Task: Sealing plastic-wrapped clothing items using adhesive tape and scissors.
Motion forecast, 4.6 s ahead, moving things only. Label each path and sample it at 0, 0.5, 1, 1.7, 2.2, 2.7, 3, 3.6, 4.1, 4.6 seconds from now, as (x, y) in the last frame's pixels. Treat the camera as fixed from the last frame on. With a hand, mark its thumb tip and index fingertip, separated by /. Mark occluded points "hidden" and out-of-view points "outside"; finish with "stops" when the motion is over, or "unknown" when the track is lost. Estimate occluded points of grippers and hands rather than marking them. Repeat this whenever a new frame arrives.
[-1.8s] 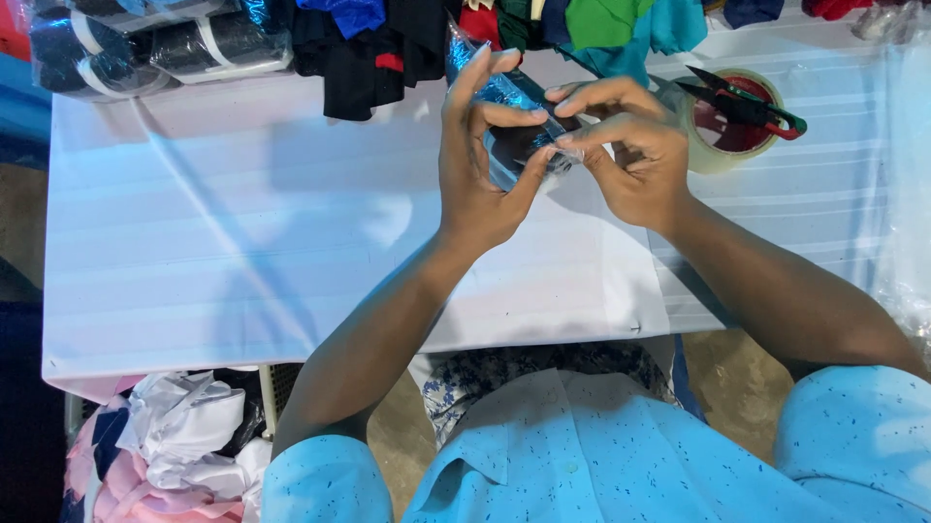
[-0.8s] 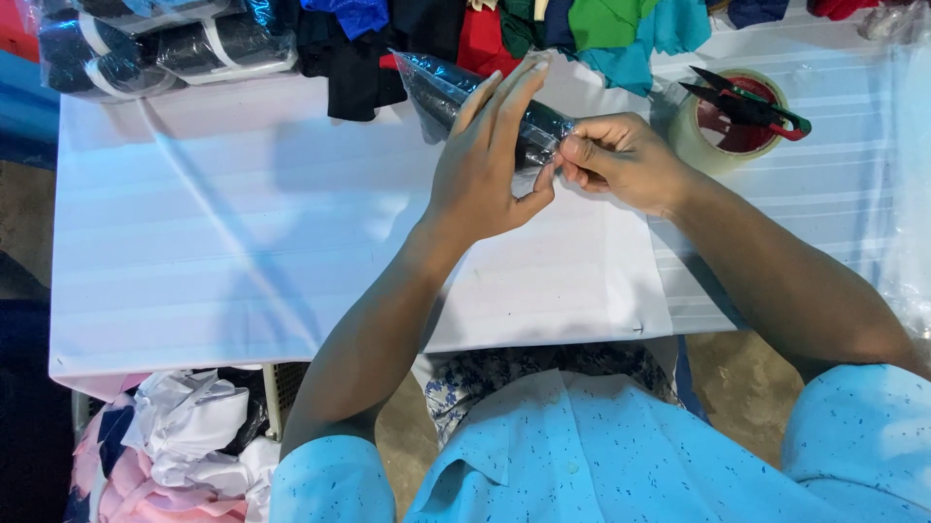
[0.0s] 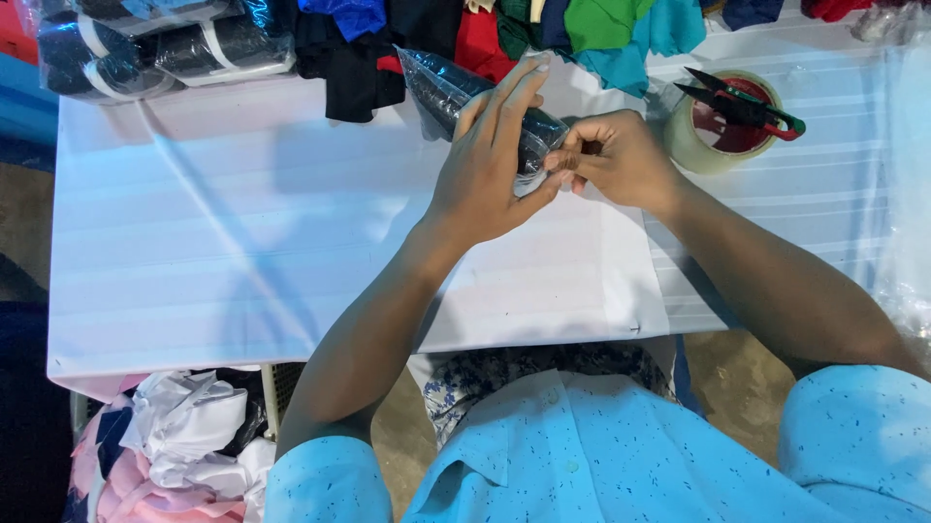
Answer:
plastic-wrapped black clothing bundle: (477, 112) (477, 111) (475, 113) (552, 169) (566, 173) (547, 126) (534, 137) (532, 138) (519, 144) (514, 149)
left hand: (573, 168)/(545, 75) (562, 163)/(548, 78) (549, 149)/(553, 77) (490, 123)/(477, 64) (526, 157)/(496, 39) (554, 158)/(488, 100) (541, 150)/(453, 83) (536, 142)/(473, 117) (527, 133)/(419, 82) (510, 130)/(415, 61)
right hand: (544, 156)/(562, 172) (544, 157)/(565, 157) (526, 177)/(521, 109) (633, 90)/(573, 74) (650, 118)/(584, 74) (595, 180)/(564, 116) (569, 152)/(555, 104) (564, 132)/(568, 136) (553, 108)/(546, 115) (541, 103)/(535, 106)

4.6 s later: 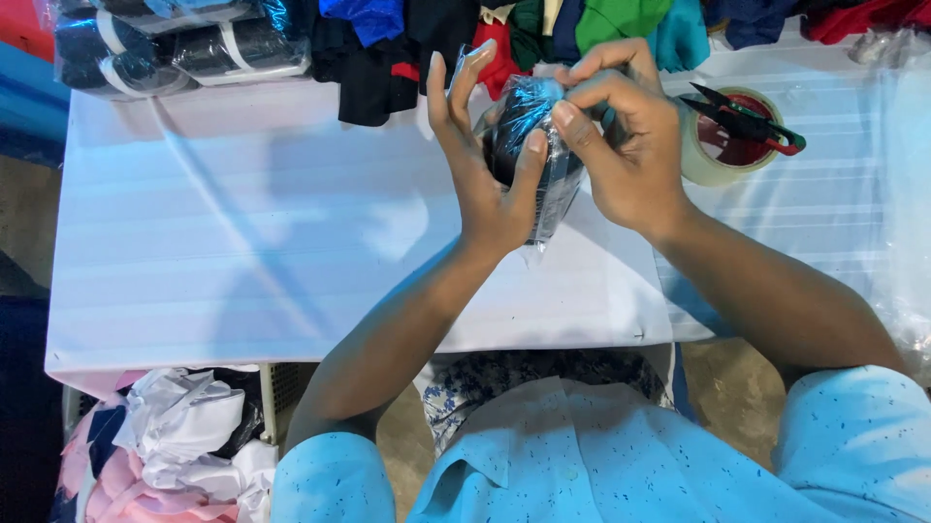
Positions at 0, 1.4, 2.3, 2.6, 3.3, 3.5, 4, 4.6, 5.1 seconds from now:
plastic-wrapped black clothing bundle: (532, 151) (490, 164) (553, 192) (552, 192) (511, 138) (517, 142) (521, 158) stops
left hand: (529, 133)/(439, 63) (460, 121)/(388, 0) (568, 213)/(543, 93) (565, 209)/(559, 109) (517, 140)/(451, 36) (525, 142)/(459, 40) (529, 161)/(517, 60) (526, 153)/(514, 68) (543, 161)/(525, 72)
right hand: (560, 107)/(554, 111) (540, 147)/(515, 53) (574, 70)/(575, 72) (587, 87)/(587, 81) (597, 100)/(587, 75) (532, 139)/(555, 27) (533, 123)/(576, 9) (598, 52)/(581, 26) (532, 136)/(547, 124)

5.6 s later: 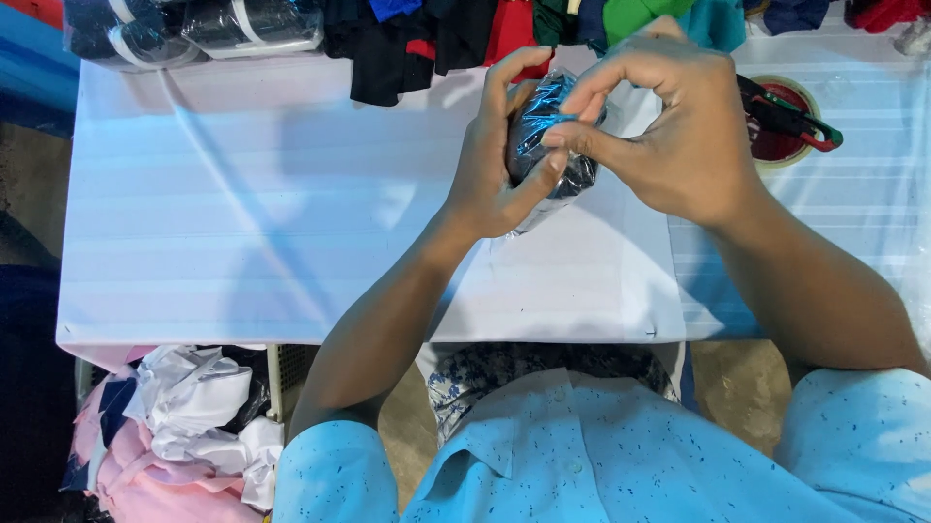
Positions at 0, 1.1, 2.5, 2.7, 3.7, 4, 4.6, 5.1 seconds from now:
plastic-wrapped black clothing bundle: (551, 148) (555, 150) (552, 152) (552, 150) (519, 115) (493, 128) (486, 123) (486, 123)
roll of clear tape: (780, 123) (780, 123) (780, 123) (780, 123) (780, 123) (761, 126) (820, 117) (747, 181)
thread snips with red-green handle: (788, 118) (788, 118) (788, 118) (788, 118) (788, 118) (775, 97) (915, 94) (914, 125)
left hand: (566, 154)/(544, 60) (557, 167)/(544, 35) (525, 167)/(543, 51) (535, 166)/(544, 52) (587, 158)/(538, 65) (552, 175)/(538, 70) (649, 240)/(611, 94) (642, 241)/(635, 124)
right hand: (538, 132)/(570, 111) (550, 123)/(564, 114) (584, 80)/(570, 19) (549, 111)/(561, 27) (710, 127)/(788, 52) (698, 173)/(778, 84) (674, 192)/(733, 123) (662, 178)/(734, 145)

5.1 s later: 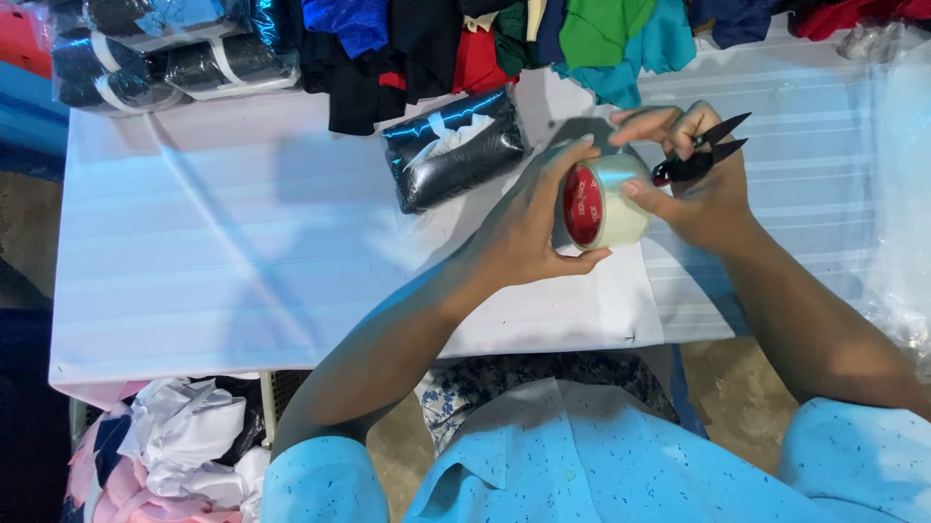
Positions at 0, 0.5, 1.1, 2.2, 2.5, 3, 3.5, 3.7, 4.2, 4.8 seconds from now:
roll of clear tape: (607, 202) (629, 217) (604, 258) (559, 219) (566, 232) (558, 212) (555, 201) (559, 202) (564, 207) (565, 208)
thread snips with red-green handle: (698, 157) (749, 162) (739, 163) (637, 113) (649, 94) (703, 57) (673, 130) (665, 133) (633, 146) (631, 148)
left hand: (608, 250)/(588, 142) (620, 263)/(599, 147) (607, 260)/(601, 164) (578, 245)/(526, 102) (582, 262)/(539, 117) (586, 251)/(544, 109) (582, 241)/(547, 113) (584, 241)/(551, 116) (582, 246)/(554, 127) (586, 249)/(562, 127)
right hand: (618, 191)/(681, 156) (646, 175)/(716, 168) (648, 149)/(715, 157) (559, 137)/(626, 118) (573, 147)/(651, 96) (666, 63)/(692, 105) (663, 156)/(656, 154) (648, 165)/(645, 162) (618, 174)/(624, 179) (622, 175)/(634, 179)

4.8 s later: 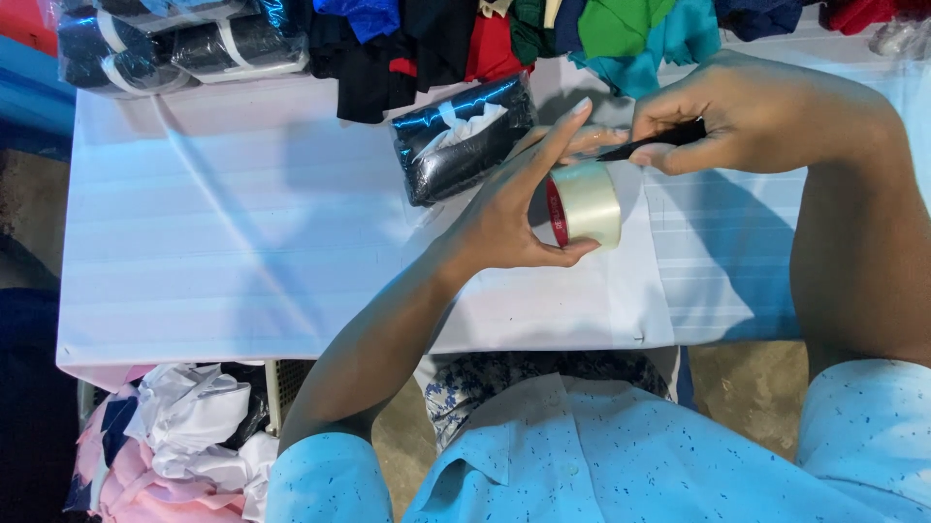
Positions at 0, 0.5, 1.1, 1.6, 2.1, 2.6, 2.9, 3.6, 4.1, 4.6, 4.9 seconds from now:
plastic-wrapped black clothing bundle: (461, 139) (461, 139) (461, 139) (461, 139) (461, 139) (461, 139) (468, 136) (532, 153) (532, 155) (535, 153) (513, 136)
roll of clear tape: (583, 205) (583, 208) (582, 211) (578, 205) (555, 205) (678, 167) (741, 167) (793, 145) stops
thread snips with red-green handle: (655, 142) (646, 146) (617, 152) (625, 141) (616, 136) (738, 128) (751, 114) (800, 176) stops
left hand: (600, 246)/(581, 118) (600, 248)/(580, 124) (601, 251)/(578, 124) (601, 248)/(580, 115) (602, 237)/(555, 109) (578, 157)/(547, 82) (516, 163)/(530, 58) (585, 186)/(453, 84) (581, 189)/(466, 86) (582, 187)/(462, 84) (557, 174)/(442, 58)
right hand: (641, 170)/(653, 175) (631, 177)/(639, 169) (610, 179)/(642, 170) (613, 167)/(648, 166) (627, 200)/(620, 126) (674, 197)/(695, 113) (712, 177)/(789, 115) (714, 138)/(781, 71) (507, 35)/(499, 38) (506, 44)/(522, 52) (536, 55)/(555, 58)

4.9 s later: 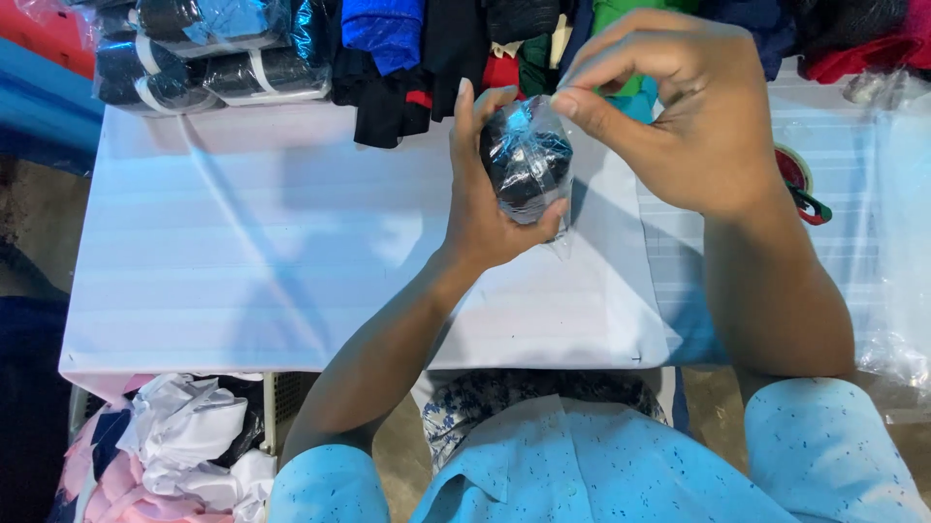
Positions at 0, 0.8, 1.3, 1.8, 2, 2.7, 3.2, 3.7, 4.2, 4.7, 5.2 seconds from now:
plastic-wrapped black clothing bundle: (527, 160) (523, 157) (524, 158) (528, 152) (529, 150) (531, 147) (520, 142) (542, 154) (538, 149) (501, 137) (499, 139)
left hand: (564, 196)/(465, 89) (575, 190)/(480, 111) (577, 188)/(497, 120) (572, 189)/(540, 171) (571, 187)/(535, 171) (569, 187)/(518, 159) (559, 180)/(504, 149) (563, 201)/(496, 146) (563, 194)/(515, 142) (478, 135)/(452, 84) (453, 111)/(435, 103)
right hand: (552, 90)/(567, 92) (542, 145)/(556, 135) (537, 148)/(556, 135) (545, 129)/(554, 119) (551, 118)/(558, 113) (555, 110)/(570, 108) (538, 113)/(550, 114) (565, 122)/(544, 57) (543, 129)/(522, 63) (564, 193)/(507, 112) (566, 161)/(529, 155)

